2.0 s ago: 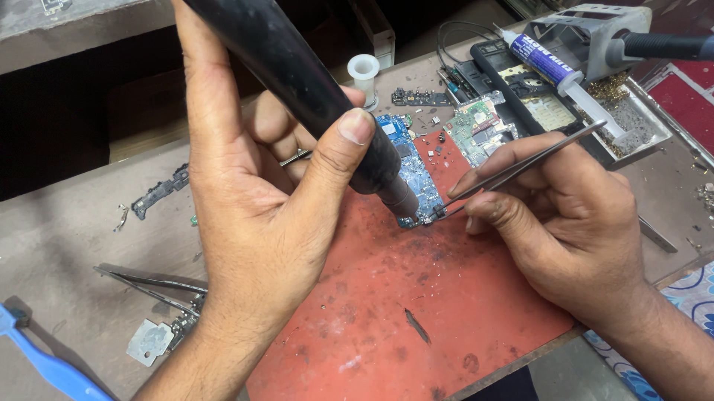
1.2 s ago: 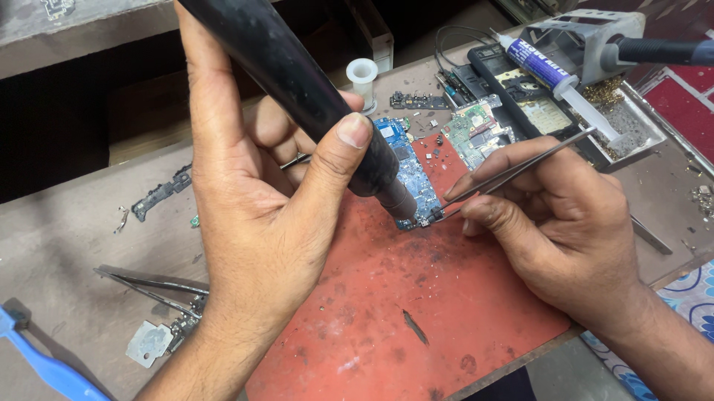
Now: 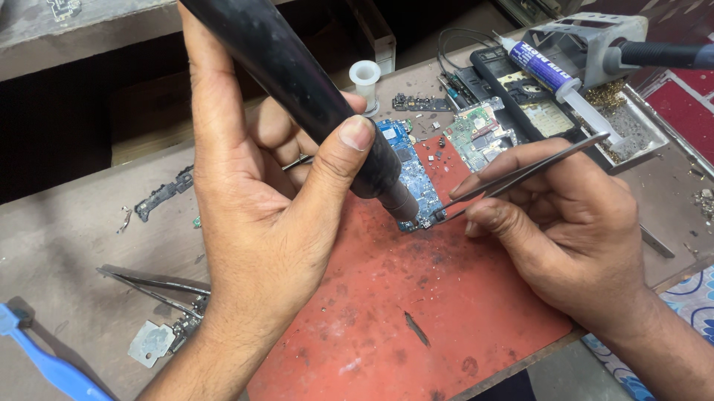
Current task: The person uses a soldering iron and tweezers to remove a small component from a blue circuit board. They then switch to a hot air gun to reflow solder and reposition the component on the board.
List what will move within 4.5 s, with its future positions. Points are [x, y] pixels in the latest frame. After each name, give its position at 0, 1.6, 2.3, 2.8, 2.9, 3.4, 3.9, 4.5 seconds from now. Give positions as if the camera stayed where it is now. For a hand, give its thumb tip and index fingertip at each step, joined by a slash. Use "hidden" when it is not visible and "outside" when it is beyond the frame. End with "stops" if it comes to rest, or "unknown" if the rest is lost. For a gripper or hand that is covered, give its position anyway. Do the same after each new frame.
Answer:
right hand: [483, 205]/[492, 171] [476, 208]/[485, 186] [483, 198]/[493, 178] [483, 200]/[492, 180] [482, 200]/[492, 180] [485, 198]/[495, 176] [480, 201]/[490, 180] [479, 201]/[488, 179]

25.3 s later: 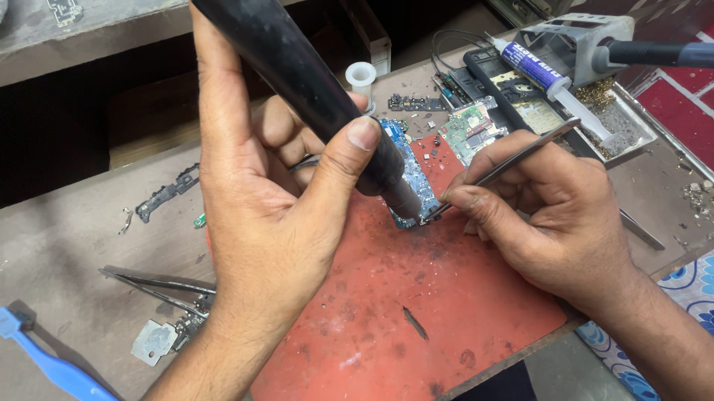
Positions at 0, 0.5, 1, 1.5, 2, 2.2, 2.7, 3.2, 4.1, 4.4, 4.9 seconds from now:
black hot air gun: [310, 94] [306, 94] [311, 94] [310, 95] [308, 93] [314, 94] [309, 93] [299, 90] [285, 85] [276, 83] [274, 82]
long metal tweezers: [501, 168] [499, 169] [502, 169] [500, 170] [500, 171] [499, 170] [499, 170] [503, 165] [589, 120] [564, 107] [526, 87]
left hand: [360, 124]/[198, 8] [359, 126]/[199, 11] [362, 127]/[202, 7] [363, 127]/[202, 6] [362, 129]/[205, 13] [364, 127]/[203, 9] [365, 127]/[202, 9] [356, 121]/[187, 4] [341, 115]/[166, 3] [335, 113]/[160, 4] [333, 109]/[152, 0]
right hand: [466, 196]/[470, 182] [465, 196]/[469, 183] [465, 196]/[470, 183] [464, 197]/[470, 184] [464, 196]/[470, 186] [464, 196]/[470, 185] [463, 197]/[469, 185] [465, 194]/[472, 177] [531, 139]/[547, 122] [522, 125]/[535, 103] [499, 111]/[505, 84]

